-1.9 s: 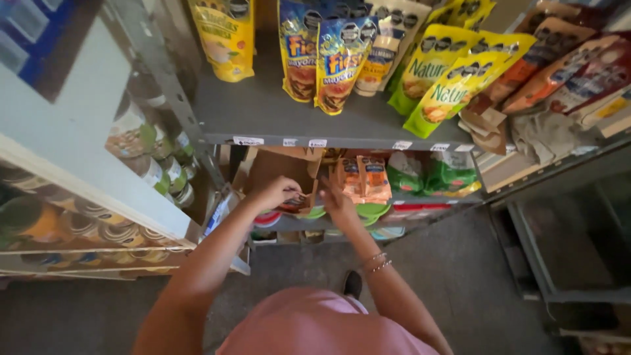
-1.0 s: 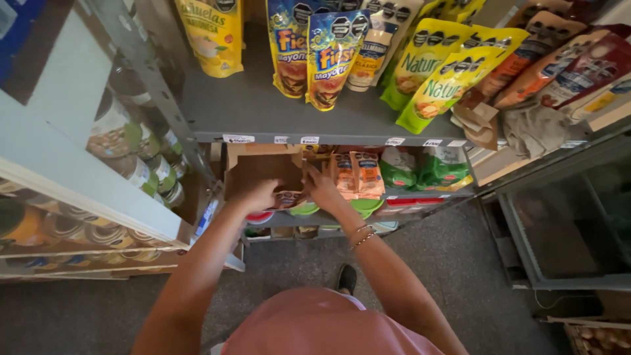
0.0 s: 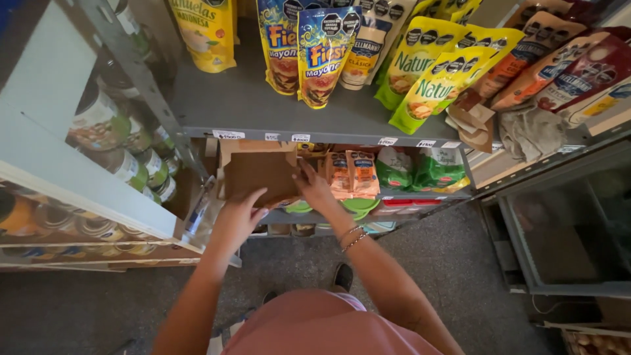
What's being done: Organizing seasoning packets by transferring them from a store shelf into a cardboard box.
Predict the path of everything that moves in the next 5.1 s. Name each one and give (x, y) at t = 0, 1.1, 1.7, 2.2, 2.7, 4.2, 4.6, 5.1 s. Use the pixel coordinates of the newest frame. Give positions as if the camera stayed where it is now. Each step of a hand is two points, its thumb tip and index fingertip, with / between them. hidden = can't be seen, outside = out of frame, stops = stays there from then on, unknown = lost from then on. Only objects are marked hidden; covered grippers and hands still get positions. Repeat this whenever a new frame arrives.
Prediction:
orange seasoning packet: (363, 174) (358, 174) (334, 165) (262, 177) (248, 182) (252, 199) hidden hidden
left hand: (264, 211)/(265, 188) (223, 207)/(233, 189) (225, 208)/(233, 191) (245, 176)/(239, 201) (237, 185)/(228, 178) (247, 194)/(248, 193) (261, 218)/(256, 212) (257, 212)/(252, 211)
right hand: (289, 180)/(296, 161) (365, 202)/(355, 178) (350, 179)/(346, 179) (254, 184)/(244, 173) (264, 197)/(247, 180) (283, 160)/(267, 155) (278, 160)/(264, 156) (274, 162)/(263, 158)

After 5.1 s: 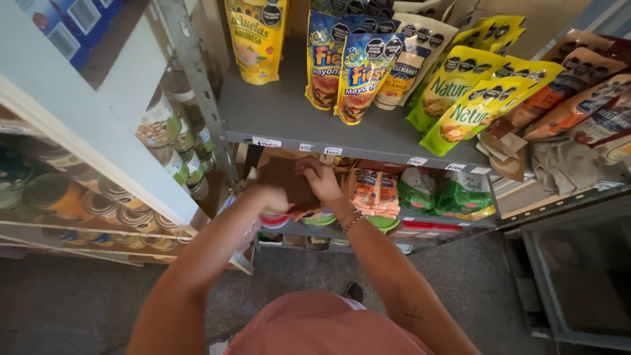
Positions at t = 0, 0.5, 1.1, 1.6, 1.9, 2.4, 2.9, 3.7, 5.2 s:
orange seasoning packet: hidden hidden (275, 204) (275, 209) (269, 204) (259, 195) (259, 195) hidden hidden
orange seasoning packet: (364, 190) (364, 190) (364, 190) (364, 190) (364, 190) (370, 182) (360, 171) (310, 177) (277, 196)
left hand: (282, 214)/(277, 213) (290, 210)/(284, 205) (278, 198)/(276, 198) (279, 214)/(281, 207) (296, 206)/(298, 194) (385, 167)/(379, 182) (372, 148)/(367, 153) (313, 170)/(313, 167) (267, 189)/(263, 181)
right hand: (303, 167)/(293, 162) (305, 164)/(295, 159) (300, 163)/(293, 162) (300, 163)/(293, 162) (304, 162)/(295, 161) (320, 145)/(316, 141) (345, 136)/(343, 132) (302, 175)/(302, 170) (317, 160)/(307, 160)

